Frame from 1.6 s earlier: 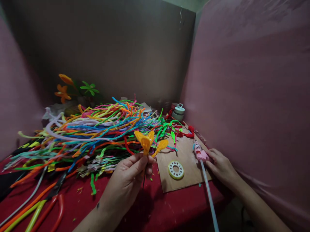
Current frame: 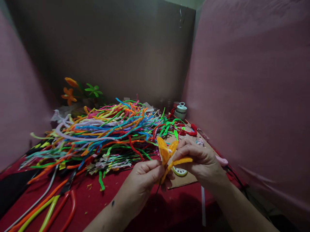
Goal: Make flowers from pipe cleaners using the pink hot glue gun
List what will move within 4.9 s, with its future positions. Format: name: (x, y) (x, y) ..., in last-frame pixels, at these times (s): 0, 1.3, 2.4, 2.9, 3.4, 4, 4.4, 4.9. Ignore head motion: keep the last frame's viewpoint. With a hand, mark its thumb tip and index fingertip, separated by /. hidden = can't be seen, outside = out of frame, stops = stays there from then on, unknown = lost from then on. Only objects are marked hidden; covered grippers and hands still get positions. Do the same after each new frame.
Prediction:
orange pipe cleaner flower: (166, 151) (169, 156) (175, 186) (175, 164) (167, 158) (167, 155) (167, 156) (167, 160)
left hand: (167, 165)/(174, 173) (166, 170)/(168, 183) (175, 195)/(174, 201) (168, 180)/(180, 173) (168, 174)/(167, 194) (165, 170)/(162, 188) (164, 172)/(166, 186) (162, 175)/(164, 193)
right hand: (175, 163)/(174, 162) (174, 164)/(182, 150) (165, 208)/(167, 200) (165, 177)/(168, 172) (168, 174)/(164, 176) (168, 171)/(164, 178) (168, 169)/(166, 170) (170, 172)/(170, 180)

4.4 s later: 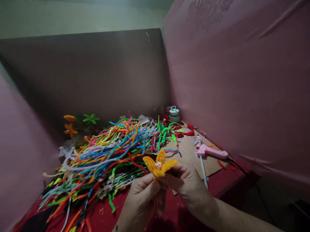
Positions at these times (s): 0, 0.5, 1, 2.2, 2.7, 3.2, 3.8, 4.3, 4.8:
orange pipe cleaner flower: (159, 166) (159, 169) (161, 168) (162, 164) (161, 165) (160, 161) (160, 158) (143, 146) (144, 148)
left hand: (159, 181)/(165, 193) (157, 184)/(164, 200) (158, 183)/(166, 197) (154, 171)/(156, 159) (152, 176)/(150, 180) (154, 175)/(142, 154) (161, 173)/(163, 188) (148, 156)/(150, 163) (146, 159)/(150, 167)
right hand: (158, 178)/(159, 179) (159, 181)/(162, 188) (160, 180)/(161, 188) (160, 174)/(159, 181) (160, 177)/(158, 184) (159, 171)/(155, 175) (159, 170)/(154, 182) (164, 120)/(165, 120) (165, 130)/(164, 127)

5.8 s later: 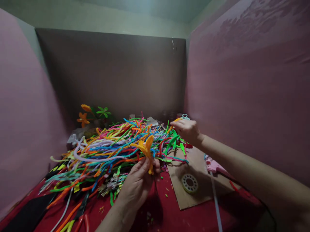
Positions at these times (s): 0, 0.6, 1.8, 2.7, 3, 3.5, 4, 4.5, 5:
pink hot glue gun: (213, 166) (213, 166) (223, 188) (215, 185) (214, 185) (214, 185) (215, 187) (214, 189) (218, 168)
orange pipe cleaner flower: (146, 147) (159, 155) (158, 155) (161, 157) (162, 157) (162, 157) (162, 157) (160, 156) (158, 155)
orange pipe cleaner petal: (176, 122) (179, 159) (174, 154) (174, 156) (174, 156) (175, 157) (175, 157) (175, 157) (175, 153)
left hand: (152, 160)/(155, 163) (164, 170)/(167, 176) (163, 170)/(166, 176) (165, 171)/(168, 178) (164, 171)/(168, 178) (166, 172)/(168, 180) (164, 172)/(168, 179) (164, 171)/(167, 178) (162, 170)/(165, 178)
right hand: (175, 126)/(172, 126) (195, 173)/(187, 164) (226, 204)/(209, 188) (213, 201)/(206, 194) (212, 198)/(202, 185) (212, 197)/(202, 186) (212, 200)/(203, 185) (214, 203)/(203, 184) (225, 174)/(218, 164)

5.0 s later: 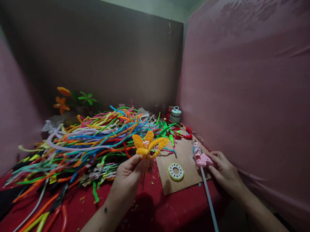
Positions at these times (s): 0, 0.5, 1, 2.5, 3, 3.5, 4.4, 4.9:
orange pipe cleaner flower: (145, 145) (144, 144) (149, 149) (163, 154) (164, 160) (167, 170) (152, 153) (161, 147)
orange pipe cleaner petal: (163, 144) (163, 144) (175, 157) (173, 152) (176, 167) hidden hidden hidden
left hand: (148, 159)/(151, 168) (150, 159)/(151, 164) (153, 166)/(156, 173) (163, 176)/(165, 183) (163, 177)/(160, 191) (166, 184)/(162, 197) (160, 164)/(157, 177) (154, 174)/(157, 160)
right hand: (208, 163)/(203, 155) (203, 158)/(197, 152) (175, 159)/(175, 151) (172, 165)/(166, 165) (164, 175)/(163, 171) (164, 182)/(156, 176) (160, 163)/(155, 169) (163, 157)/(161, 169)

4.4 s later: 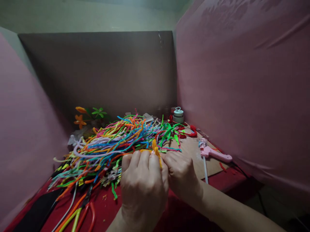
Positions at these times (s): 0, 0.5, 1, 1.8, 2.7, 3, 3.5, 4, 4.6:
orange pipe cleaner flower: (155, 151) (162, 146) (156, 146) (156, 151) (158, 157) (160, 148) (161, 148) (161, 151) (166, 140)
left hand: (160, 159)/(160, 170) (155, 167)/(155, 156) (151, 160)/(157, 155) (130, 151)/(137, 144) (150, 144)/(147, 146) (159, 163)/(165, 156) (156, 170)/(165, 163) (154, 171)/(167, 162) (162, 150)/(164, 150)
right hand: (162, 159)/(160, 165) (163, 154)/(164, 164) (158, 154)/(155, 160) (158, 158)/(154, 160) (161, 161)/(159, 167) (162, 158)/(158, 162) (163, 153)/(158, 158) (164, 159)/(160, 159) (164, 149)/(162, 144)

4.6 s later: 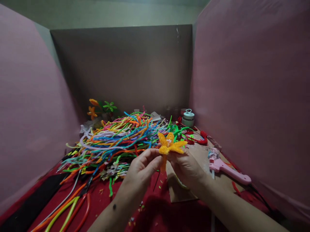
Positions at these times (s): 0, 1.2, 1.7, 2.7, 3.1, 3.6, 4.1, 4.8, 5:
orange pipe cleaner flower: (169, 145) (164, 174) (165, 168) (164, 165) (162, 161) (164, 156) (169, 155) (168, 155) (168, 153)
right hand: (165, 155)/(164, 149) (161, 177)/(155, 182) (164, 171)/(160, 179) (166, 169)/(168, 182) (166, 165)/(165, 177) (166, 162)/(165, 171) (170, 164)/(169, 173) (168, 162)/(167, 170) (169, 162)/(166, 168)

